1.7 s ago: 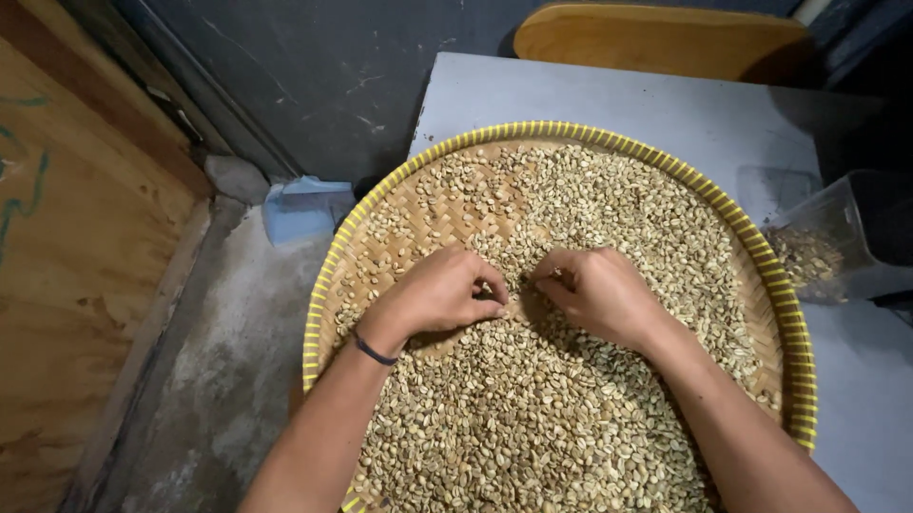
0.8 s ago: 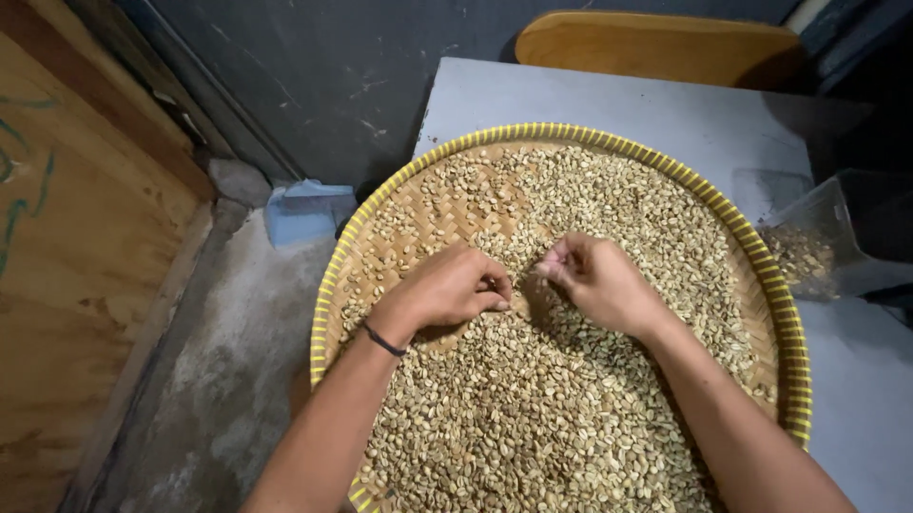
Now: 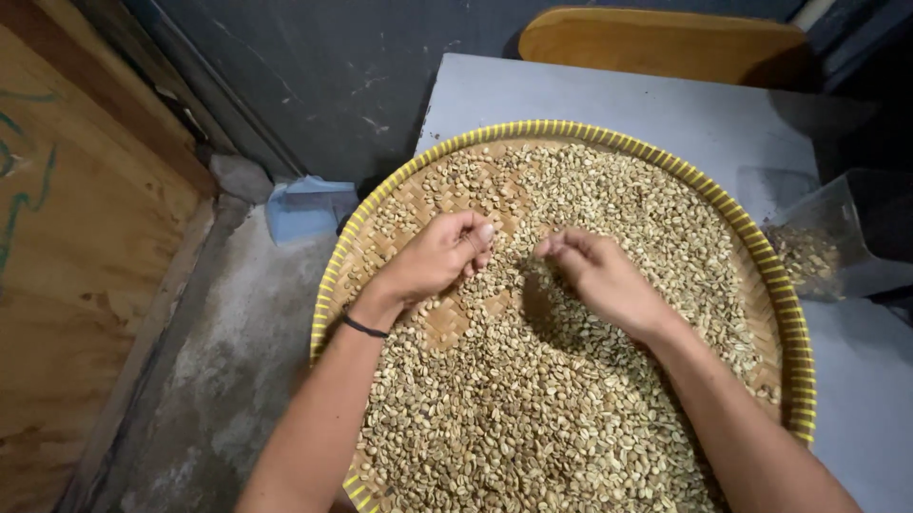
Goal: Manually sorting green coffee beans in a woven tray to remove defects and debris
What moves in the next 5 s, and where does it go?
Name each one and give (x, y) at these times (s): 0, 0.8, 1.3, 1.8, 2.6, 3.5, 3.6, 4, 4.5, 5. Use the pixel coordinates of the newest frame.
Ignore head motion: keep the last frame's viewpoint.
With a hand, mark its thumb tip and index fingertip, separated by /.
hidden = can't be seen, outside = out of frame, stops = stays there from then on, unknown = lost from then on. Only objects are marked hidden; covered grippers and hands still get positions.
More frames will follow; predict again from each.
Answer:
left hand: (489, 238)/(491, 248) (490, 303)/(496, 299) (495, 254)/(490, 266) (483, 249)/(495, 255) (494, 274)/(491, 279) (502, 285)/(505, 283) (504, 285)/(503, 285) (495, 277)/(496, 279) (502, 295)/(501, 293) (501, 289)/(493, 294)
right hand: (559, 253)/(539, 256) (552, 279)/(546, 277) (526, 301)/(512, 292) (524, 310)/(525, 300) (538, 276)/(521, 266) (579, 250)/(551, 267) (573, 261)/(555, 255) (545, 266)/(540, 257) (562, 275)/(551, 264) (535, 295)/(526, 293)

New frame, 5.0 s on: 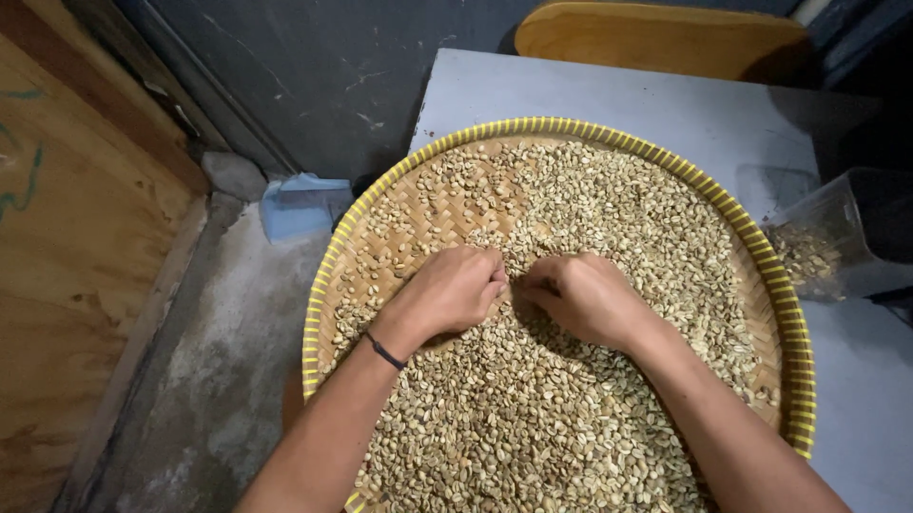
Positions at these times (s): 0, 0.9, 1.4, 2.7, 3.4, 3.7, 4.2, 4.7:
left hand: (498, 291)/(489, 296) (486, 252)/(485, 254) (493, 274)/(500, 272) (497, 266)/(500, 268) (500, 272)/(494, 273) (475, 226)/(480, 239) (497, 268)/(499, 267) (494, 249)/(491, 259)
right hand: (532, 297)/(522, 295) (545, 291)/(545, 287) (583, 249)/(594, 245) (577, 251)/(564, 245) (530, 279)/(518, 263) (528, 279)/(521, 270) (569, 251)/(564, 256) (549, 283)/(534, 280)

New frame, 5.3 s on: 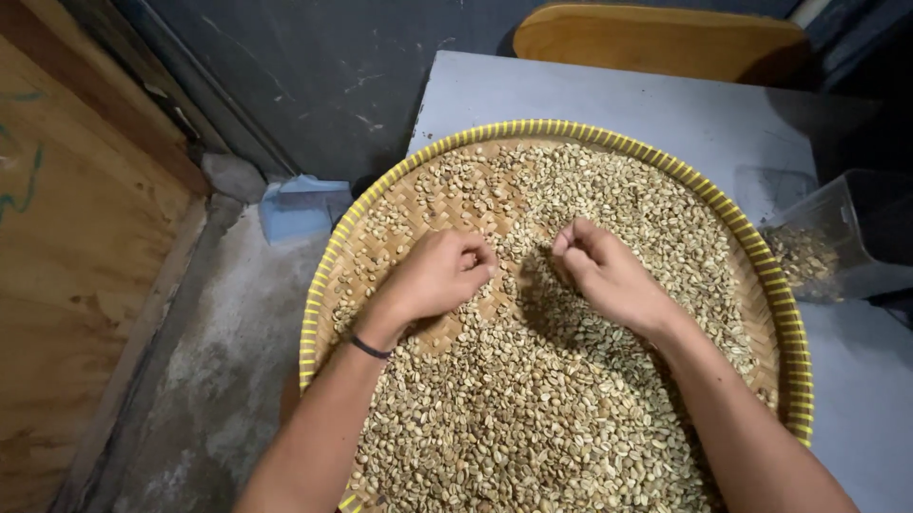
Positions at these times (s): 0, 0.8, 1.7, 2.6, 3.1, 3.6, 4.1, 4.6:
left hand: (488, 268)/(490, 277) (466, 282)/(468, 284) (463, 286)/(465, 287) (489, 240)/(489, 237) (522, 332)/(520, 320) (493, 279)/(495, 279) (494, 278)/(496, 280) (497, 288)/(496, 281)
right hand: (570, 263)/(555, 265) (549, 286)/(546, 278) (557, 279)/(552, 271) (572, 290)/(573, 290) (558, 304)/(558, 300) (556, 289)/(543, 277) (575, 287)/(569, 281) (549, 326)/(539, 316)

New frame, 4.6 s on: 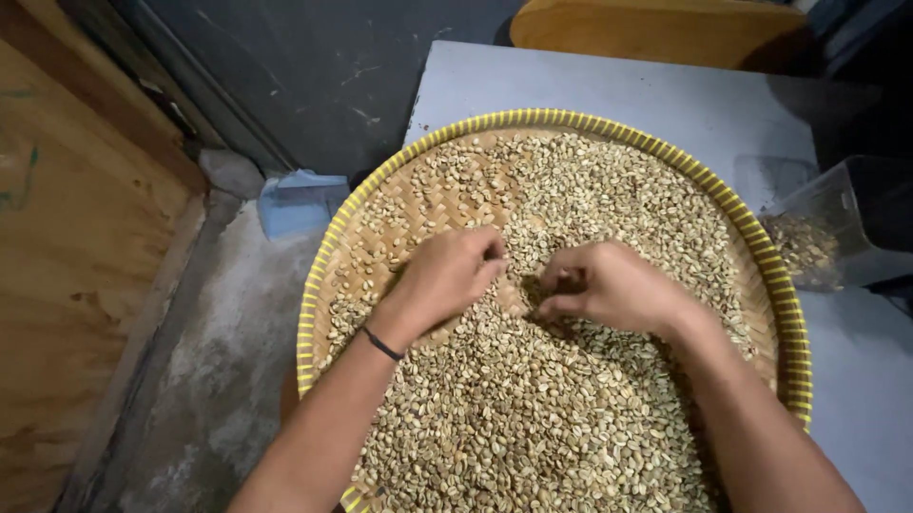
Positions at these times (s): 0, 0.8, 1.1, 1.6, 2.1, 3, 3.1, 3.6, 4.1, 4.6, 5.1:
left hand: (495, 279)/(493, 272) (491, 277)/(492, 273) (506, 302)/(512, 302) (504, 301)/(492, 302) (483, 221)/(481, 239) (488, 338)/(482, 318) (487, 336)/(486, 316) (497, 306)/(502, 303) (505, 298)/(492, 301) (491, 237)/(489, 250) (497, 241)/(506, 251)
right hand: (547, 317)/(537, 306) (551, 306)/(528, 298) (553, 290)/(532, 281) (555, 295)/(539, 287) (531, 300)/(528, 289) (547, 370)/(548, 337) (549, 337)/(545, 311) (555, 297)/(553, 291) (563, 286)/(557, 280) (525, 294)/(513, 287) (561, 260)/(549, 265)

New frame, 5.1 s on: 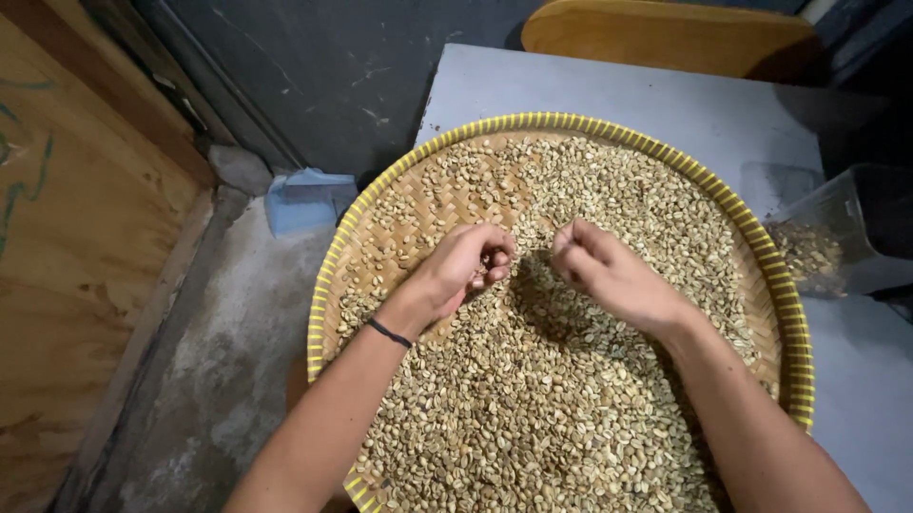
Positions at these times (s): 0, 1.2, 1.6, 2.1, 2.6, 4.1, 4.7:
left hand: (504, 239)/(513, 250) (615, 260)/(618, 231) (656, 271)/(639, 205) (610, 372)/(603, 297) (642, 378)/(626, 311) (505, 227)/(510, 224) (470, 221)/(486, 211)
right hand: (566, 259)/(555, 264) (598, 227)/(554, 226) (602, 244)/(574, 258) (774, 218)/(776, 284) outside (612, 254)/(597, 253) (636, 265)/(627, 249)

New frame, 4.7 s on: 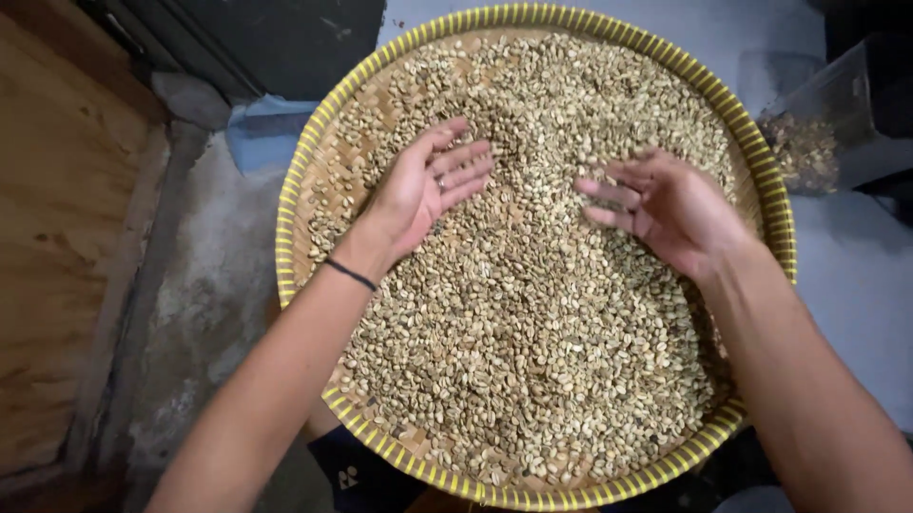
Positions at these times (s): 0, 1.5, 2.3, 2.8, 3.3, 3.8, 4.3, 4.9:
pile of green coffee beans: (534, 249) (538, 259) (537, 259) (536, 262) (530, 265) (531, 263) (528, 261) (537, 224)
left hand: (449, 127)/(466, 118) (495, 260)/(487, 193) (479, 203)/(494, 142) (512, 251)/(523, 206) (514, 470)/(499, 486) (495, 447)/(534, 456) (493, 315)/(520, 316) (479, 149)/(500, 151)
right hand: (629, 169)/(619, 154) (576, 252)/(567, 205) (553, 234)/(566, 172) (649, 260)/(630, 233) (660, 458)/(623, 471) (607, 455)/(551, 438) (581, 315)/(536, 292) (580, 177)/(553, 157)

